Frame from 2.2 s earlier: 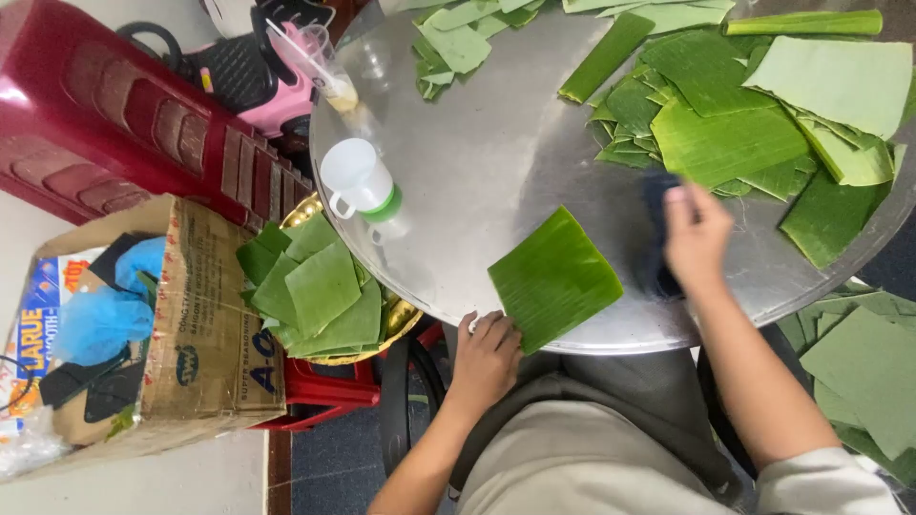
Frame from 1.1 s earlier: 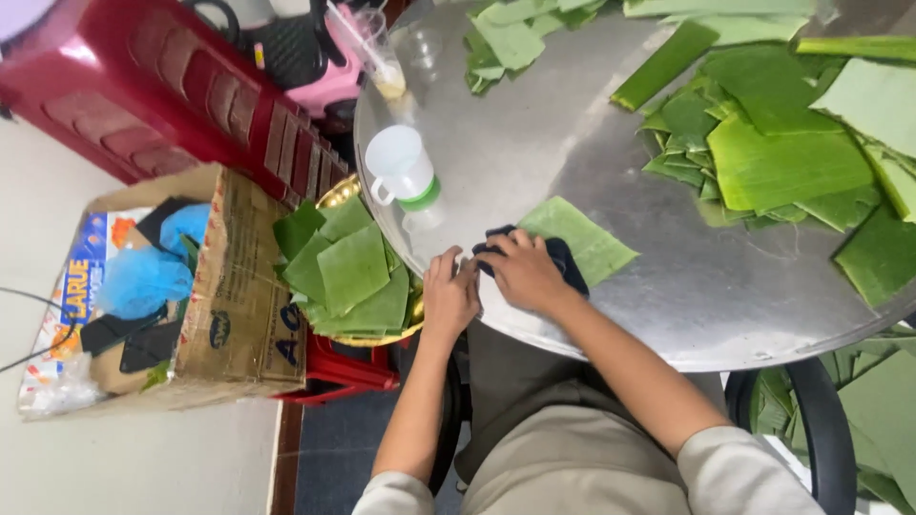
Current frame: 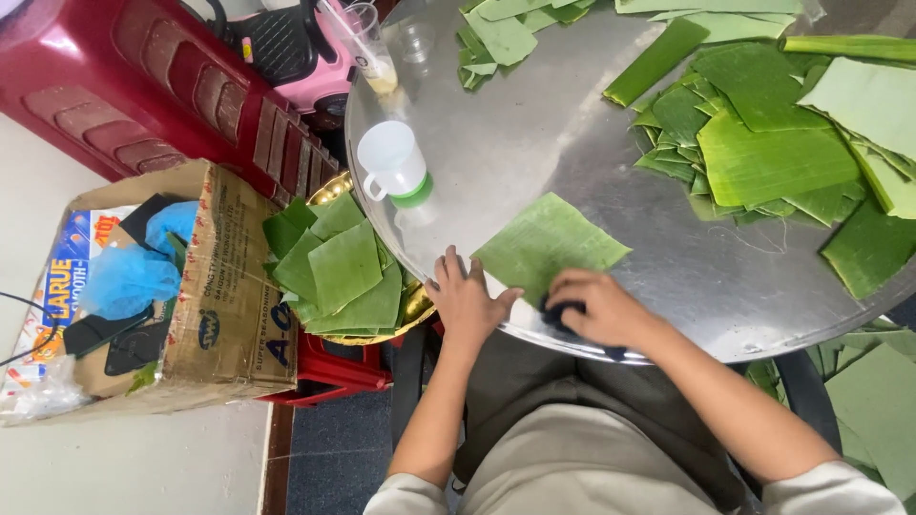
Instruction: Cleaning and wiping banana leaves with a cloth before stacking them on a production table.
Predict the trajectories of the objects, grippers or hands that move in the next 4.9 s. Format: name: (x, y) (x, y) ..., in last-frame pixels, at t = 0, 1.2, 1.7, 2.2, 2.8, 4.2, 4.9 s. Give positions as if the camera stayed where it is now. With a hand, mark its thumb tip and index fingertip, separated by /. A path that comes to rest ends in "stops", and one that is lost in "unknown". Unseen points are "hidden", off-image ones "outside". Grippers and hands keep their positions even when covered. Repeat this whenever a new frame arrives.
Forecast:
dark blue cloth: (572, 320) (608, 245) (577, 259) (599, 258) (649, 272) (719, 301) (708, 304)
square banana leaf piece: (551, 249) (538, 258) (555, 253) (550, 253) (544, 254) (318, 264) (319, 262)
yellow-green tapered banana leaf piece: (773, 162) (773, 162) (773, 162) (773, 162) (773, 162) (773, 162) (716, 180)
left hand: (519, 294)/(475, 260) (519, 298)/(474, 260) (505, 300)/(475, 262) (482, 273)/(476, 264) (493, 272)/(477, 269) (327, 298)/(318, 315) (376, 290)/(376, 296)
right hand: (562, 312)/(549, 309) (546, 212)/(549, 200) (501, 267)/(494, 255) (519, 264)/(512, 253) (562, 282)/(552, 270) (632, 283)/(630, 258) (684, 223)/(664, 220)

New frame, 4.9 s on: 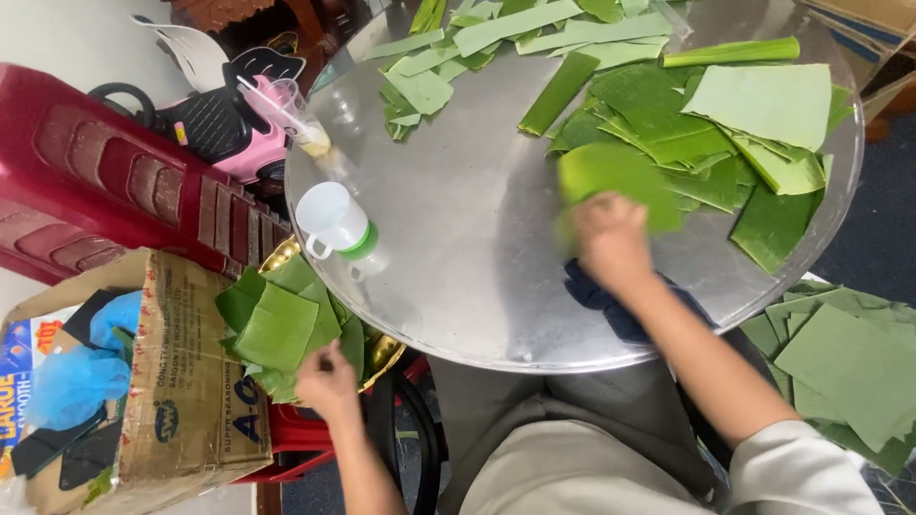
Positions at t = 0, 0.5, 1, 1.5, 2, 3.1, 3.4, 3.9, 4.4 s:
dark blue cloth: (630, 303) (630, 303) (614, 292) (515, 289) (508, 291) (562, 304) (487, 298) (491, 295) (496, 303)
yellow-green tapered banana leaf piece: (618, 186) (442, 296) (502, 293) (490, 289) (488, 289) (480, 294) (486, 293) (486, 328) (481, 330)
left hand: (332, 343)/(334, 348) (419, 326)/(426, 315) (465, 320)/(465, 294) (450, 321)/(437, 298) (431, 316)/(419, 290) (462, 323)/(421, 287) stops
right hand: (602, 228)/(584, 228) (492, 354)/(484, 341) (580, 291)/(582, 255) (445, 296)/(435, 282) (446, 314)/(422, 280) (518, 306)/(511, 295) (449, 287)/(444, 250) (472, 256)/(471, 252) (428, 247)/(443, 245)

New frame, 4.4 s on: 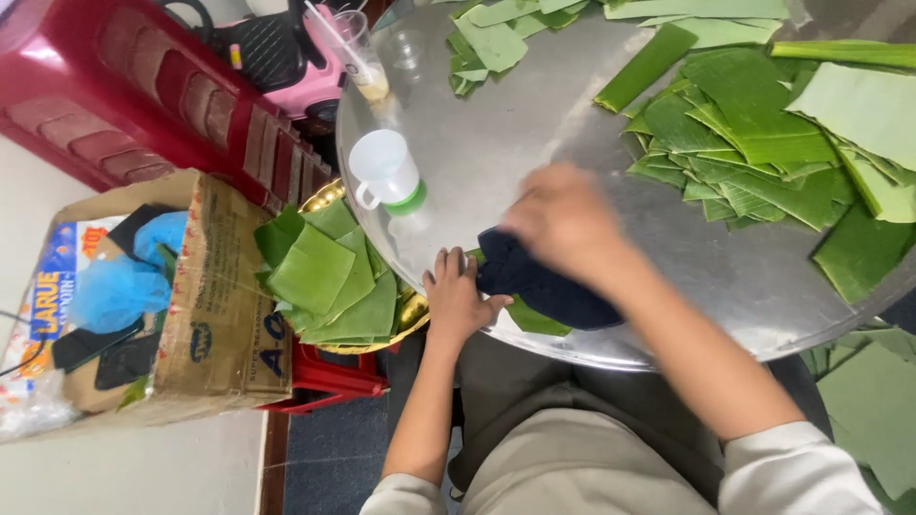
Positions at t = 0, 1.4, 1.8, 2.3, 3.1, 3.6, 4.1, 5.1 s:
dark blue cloth: (551, 286) (642, 256) (543, 217) (518, 258) (590, 256) (689, 283) (687, 288) (532, 308)
yellow-green tapered banana leaf piece: (532, 312) (538, 280) (538, 283) (543, 281) (542, 277) (549, 275) (583, 223) (558, 257)
left hand: (510, 301)/(473, 259) (502, 296)/(476, 259) (486, 284)/(477, 260) (481, 279)/(478, 263) (483, 256)/(474, 251) (466, 260)/(478, 244) (527, 238)/(538, 236) (521, 343)/(520, 331)
right hand: (502, 216)/(516, 217) (572, 227)/(575, 208) (551, 186)/(552, 167) (520, 270)/(511, 246) (591, 275)/(584, 243) (681, 299)/(693, 268) (685, 297)/(695, 271) (532, 324)/(523, 322)

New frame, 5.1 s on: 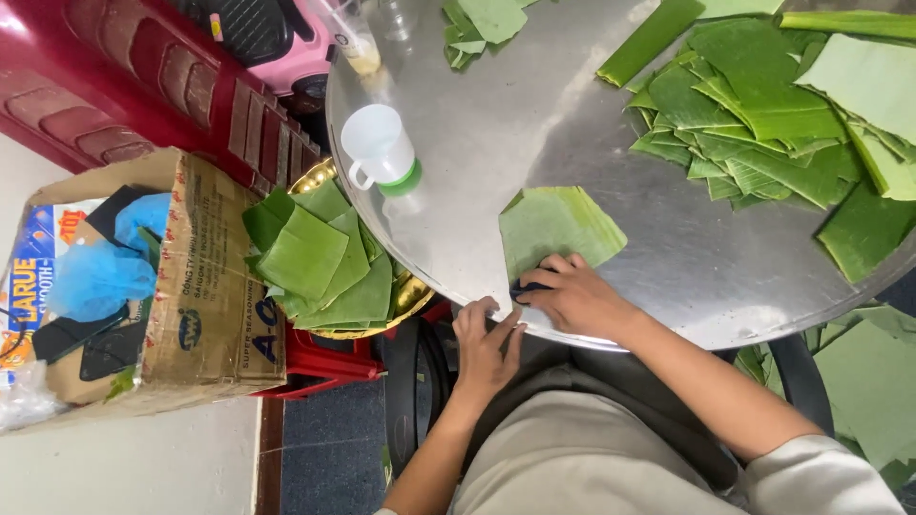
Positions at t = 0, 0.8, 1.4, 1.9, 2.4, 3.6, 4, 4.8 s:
dark blue cloth: (532, 289) (589, 283) (606, 276) (620, 272) (647, 266) (574, 257) (567, 272) (563, 247)
left hand: (521, 324)/(520, 313) (516, 324)/(517, 316) (518, 324)/(518, 314) (523, 324)/(521, 315) (524, 318)/(520, 312) (509, 293)/(516, 286) (515, 281)/(502, 238) (516, 281)/(500, 237)
right hand: (532, 305)/(523, 303) (525, 312)/(506, 305) (529, 300)/(514, 292) (535, 268)/(527, 260) (564, 243)/(562, 242) (526, 233)/(519, 228) (518, 278)/(518, 279) (515, 228)/(504, 225)

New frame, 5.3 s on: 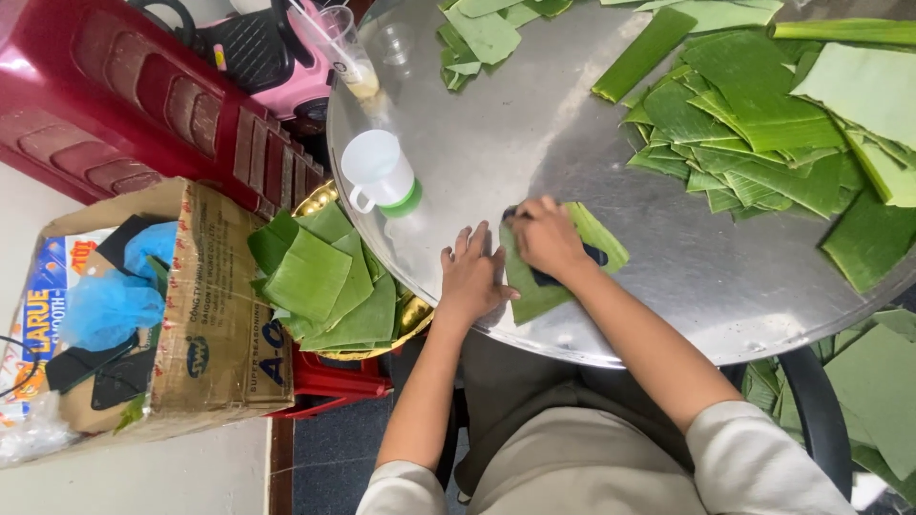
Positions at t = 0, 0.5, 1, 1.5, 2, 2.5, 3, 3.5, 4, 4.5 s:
dark blue cloth: (570, 260) (574, 279) (580, 264) (575, 258) (586, 290) (588, 263) (652, 306) (585, 307) (604, 315) (657, 360)
left hand: (520, 298)/(503, 254) (521, 297)/(503, 252) (522, 298)/(502, 253) (520, 299)/(502, 254) (521, 302)/(504, 254) (525, 309)/(504, 253) (523, 311)/(504, 255) (524, 332)/(503, 255) (521, 335)/(503, 252) (521, 338)/(528, 310)
right hand: (520, 235)/(514, 230) (521, 262)/(517, 267) (539, 240)/(531, 239) (528, 229)/(519, 223) (539, 283)/(525, 283) (554, 234)/(547, 216) (598, 290)/(586, 290) (534, 287)/(524, 289) (539, 320)/(529, 322) (622, 342)/(610, 343)

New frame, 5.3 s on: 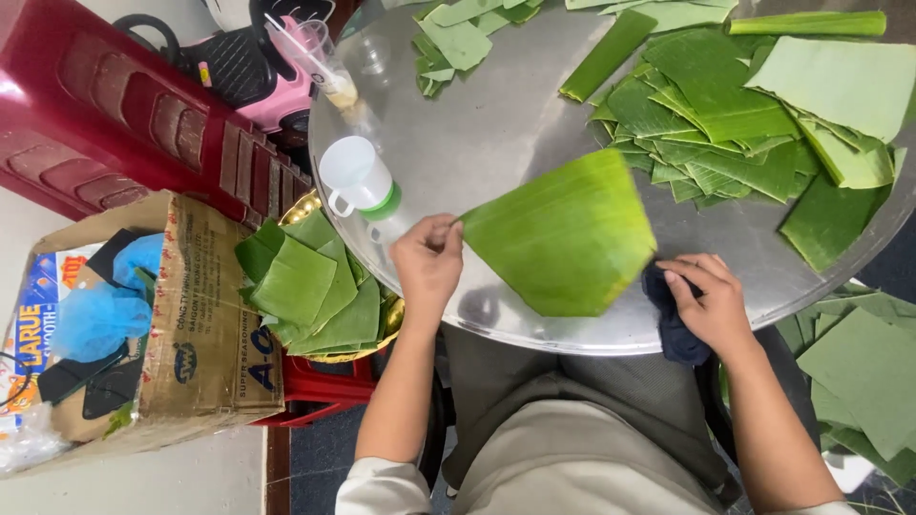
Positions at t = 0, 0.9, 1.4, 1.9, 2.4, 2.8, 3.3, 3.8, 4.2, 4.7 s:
dark blue cloth: (678, 315) (566, 233) (573, 267) (664, 294) (680, 295) (695, 293) (695, 293) (695, 293) (672, 292) (512, 271)
yellow-green tapered banana leaf piece: (565, 236) (508, 256) (512, 240) (414, 255) (308, 276) stops
ribbed square banana leaf piece: hidden hidden hidden hidden hidden hidden (781, 165) (574, 229) (522, 268) (503, 270)
left hand: (459, 225)/(457, 218) (443, 262)/(443, 264) (442, 260)/(443, 263) (341, 288)/(338, 284) (301, 322)/(294, 343) (290, 330)/(284, 321) (333, 329)/(317, 318) (395, 313)/(394, 305) (474, 309)/(465, 298) (465, 308)/(463, 298)
right hand: (667, 276)/(659, 264) (488, 227)/(491, 227) (503, 300)/(497, 298) (610, 288)/(600, 281) (604, 292)/(599, 281) (643, 207)/(654, 188) (725, 149)/(720, 129) (562, 280)/(553, 278) (572, 323)/(570, 291) (520, 275)/(521, 249)

